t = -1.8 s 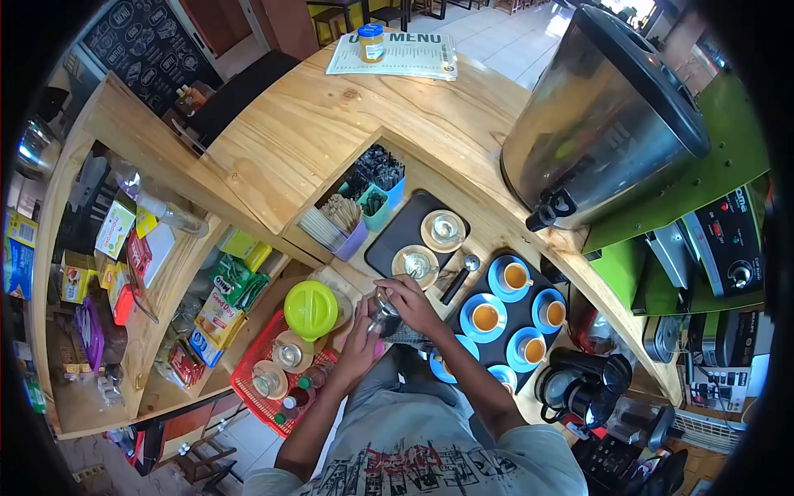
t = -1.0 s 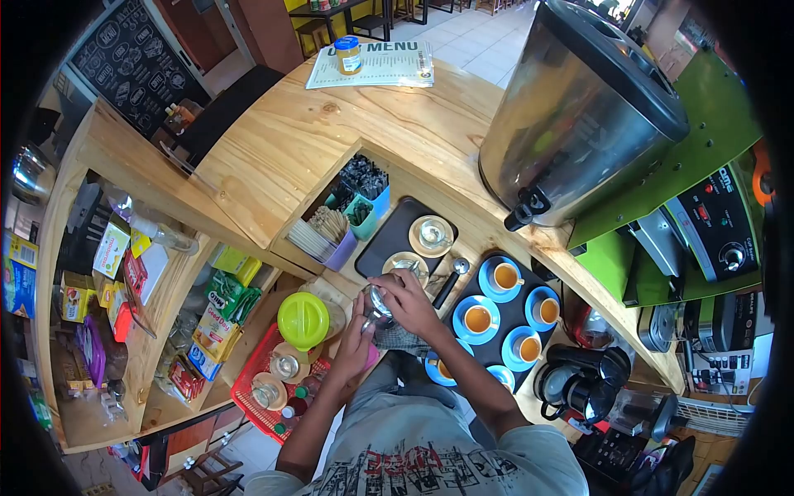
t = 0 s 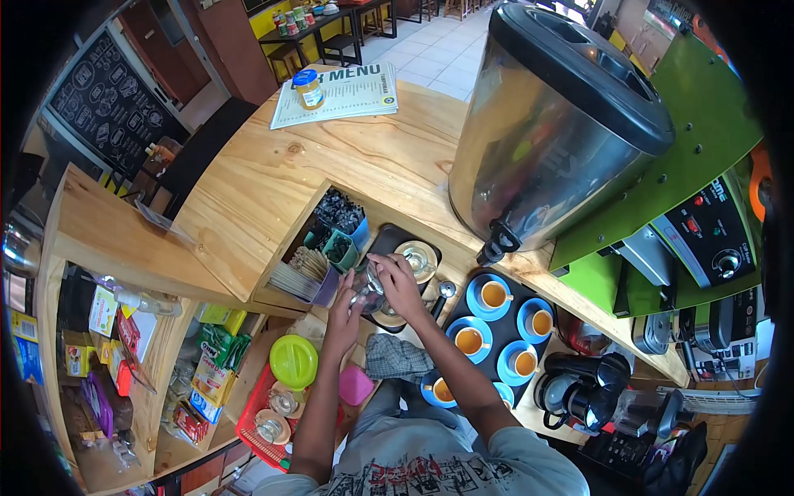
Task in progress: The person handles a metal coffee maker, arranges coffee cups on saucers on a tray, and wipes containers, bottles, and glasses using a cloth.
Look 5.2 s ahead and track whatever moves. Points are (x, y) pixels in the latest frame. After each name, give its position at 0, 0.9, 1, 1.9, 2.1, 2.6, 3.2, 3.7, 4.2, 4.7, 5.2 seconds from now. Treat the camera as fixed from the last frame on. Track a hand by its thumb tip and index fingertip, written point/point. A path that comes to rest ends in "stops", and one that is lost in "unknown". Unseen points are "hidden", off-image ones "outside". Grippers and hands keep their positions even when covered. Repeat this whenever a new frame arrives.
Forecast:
left hand: (361, 299)/(362, 290) (360, 295)/(360, 286) (359, 296)/(359, 290) (359, 294)/(355, 275) (358, 294)/(356, 275) (357, 293)/(355, 275) (358, 293)/(358, 281) (357, 291)/(357, 282) unknown

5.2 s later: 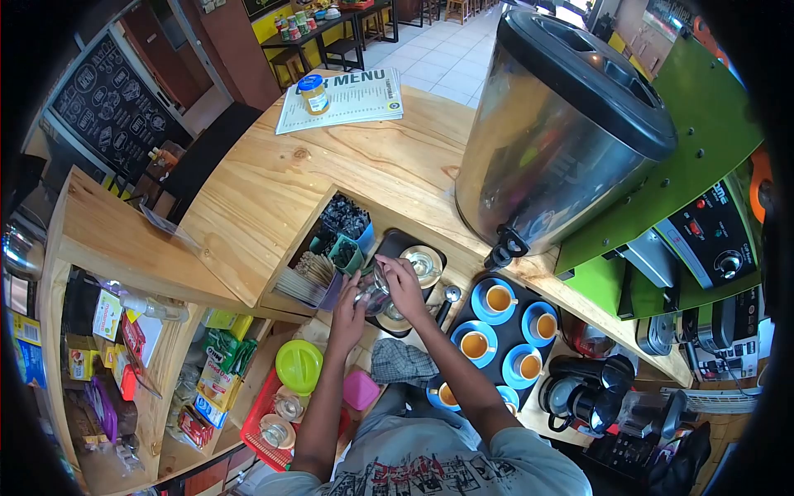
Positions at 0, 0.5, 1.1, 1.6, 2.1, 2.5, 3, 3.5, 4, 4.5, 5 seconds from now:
glass teapot with metal lid: (372, 293) (370, 295) (369, 296) (360, 330) (369, 359) (369, 363) (369, 362) (370, 362) (370, 374) (348, 410) (266, 492)
right hand: (387, 268)/(380, 257) (384, 272)/(377, 259) (380, 274)/(375, 260) (371, 314)/(362, 300) (373, 345)/(364, 332) (375, 344)/(364, 334) (375, 341)/(365, 333) (377, 341)/(366, 332) (372, 359)/(361, 347) (346, 410)/(330, 396) outside/(240, 490)

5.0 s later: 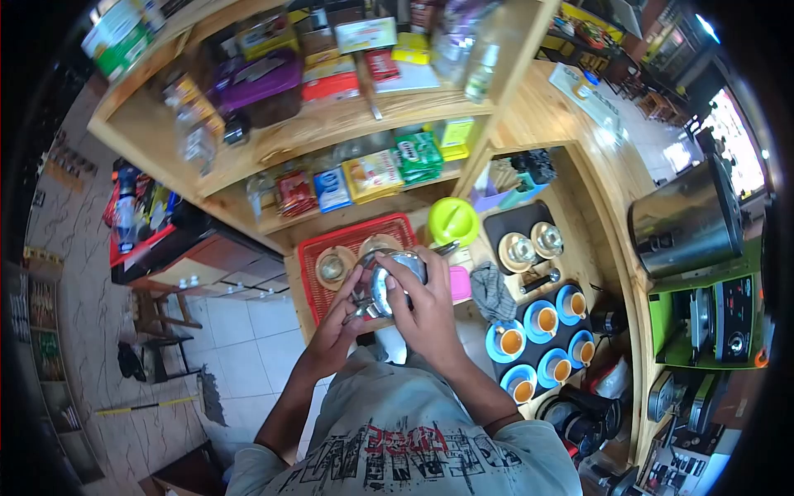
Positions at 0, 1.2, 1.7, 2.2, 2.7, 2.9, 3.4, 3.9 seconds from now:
glass teapot with metal lid: (391, 284) (282, 305) stops
left hand: (361, 317)/(361, 324) (278, 321)/(280, 320) (275, 313)/(276, 314) stops
right hand: (392, 286)/(385, 256) (289, 288)/(283, 278) stops

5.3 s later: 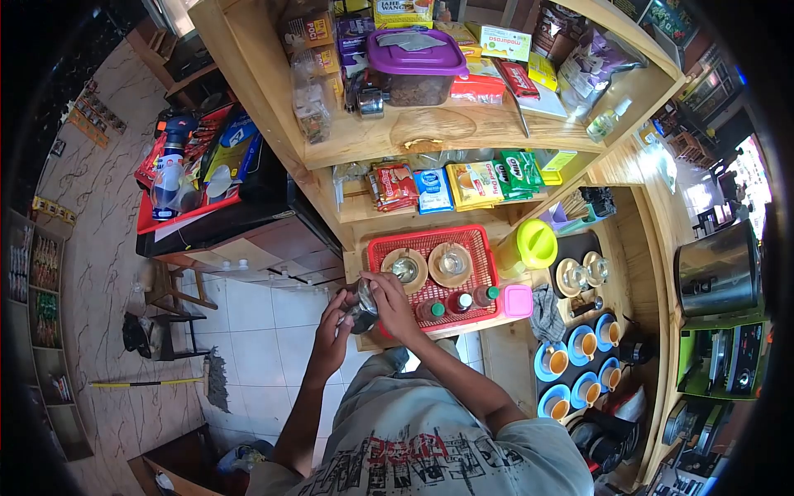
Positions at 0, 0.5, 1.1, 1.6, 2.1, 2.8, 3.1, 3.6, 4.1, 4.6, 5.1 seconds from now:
glass teapot with metal lid: (360, 306) (361, 303) (388, 288) (413, 276) (418, 275) (423, 279) stops
left hand: (348, 319)/(351, 323) (350, 315)/(352, 323) (371, 299)/(373, 308) (399, 284)/(397, 291) (405, 280)/(404, 284) (410, 286)/(408, 290) stops
right hand: (374, 285)/(366, 276) (377, 283)/(368, 271) (405, 271)/(397, 255) (432, 259)/(424, 244) (437, 255)/(427, 242) (440, 258)/(429, 246) stops

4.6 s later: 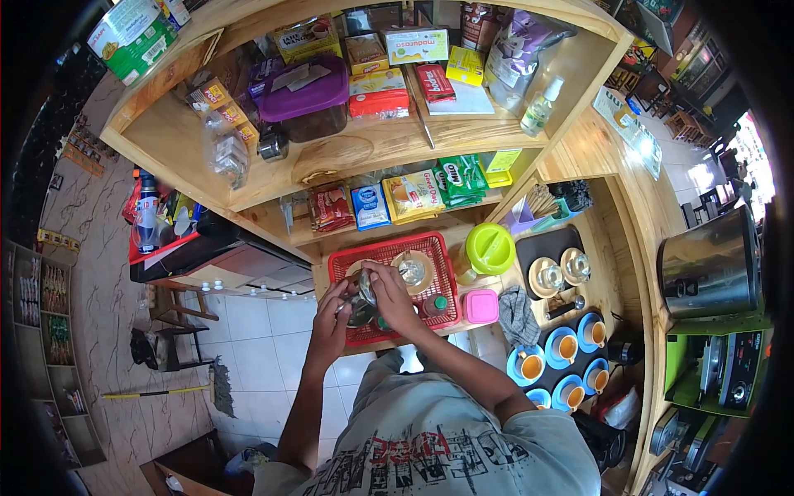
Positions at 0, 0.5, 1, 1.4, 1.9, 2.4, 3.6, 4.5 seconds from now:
glass teapot with metal lid: (360, 299) (361, 298) (361, 300) (361, 299) (360, 299) (360, 300) (326, 314) (308, 318)
left hand: (347, 306)/(350, 307) (347, 306)/(349, 308) (348, 308)/(350, 311) (348, 306)/(350, 312) (346, 307)/(349, 313) (345, 304)/(348, 311) (312, 327)/(319, 330) (299, 323)/(297, 306)

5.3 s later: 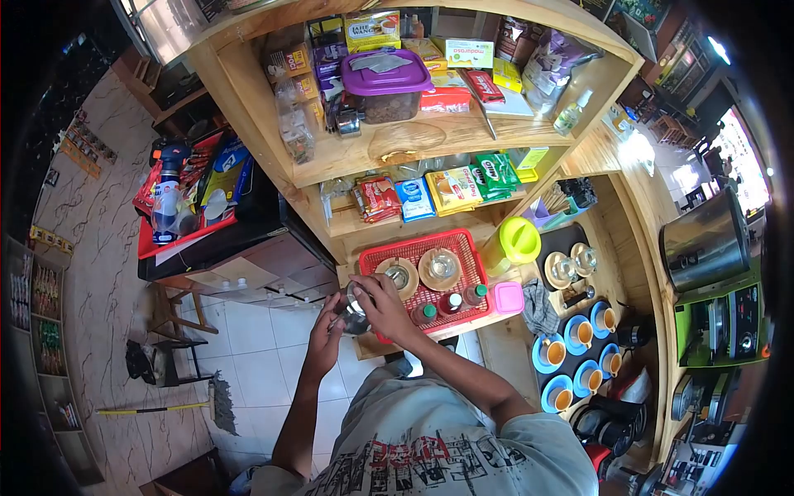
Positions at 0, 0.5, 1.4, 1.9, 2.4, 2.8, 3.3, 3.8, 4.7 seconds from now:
glass teapot with metal lid: (355, 308) (393, 289) (588, 272) (570, 275) (568, 273) (568, 271) (568, 270) stops
left hand: (340, 321)/(343, 326) (369, 312)/(373, 317) (573, 288)/(564, 293) (562, 287)/(555, 290) (563, 280)/(557, 284) (563, 278)/(558, 282) stops
right hand: (359, 294)/(356, 278) (395, 289)/(392, 264) (597, 265)/(594, 252) (579, 265)/(574, 255) (579, 263)/(573, 254) (579, 261)/(573, 252) (579, 261)/(573, 253) (581, 260)/(574, 251) (586, 259)/(583, 250)

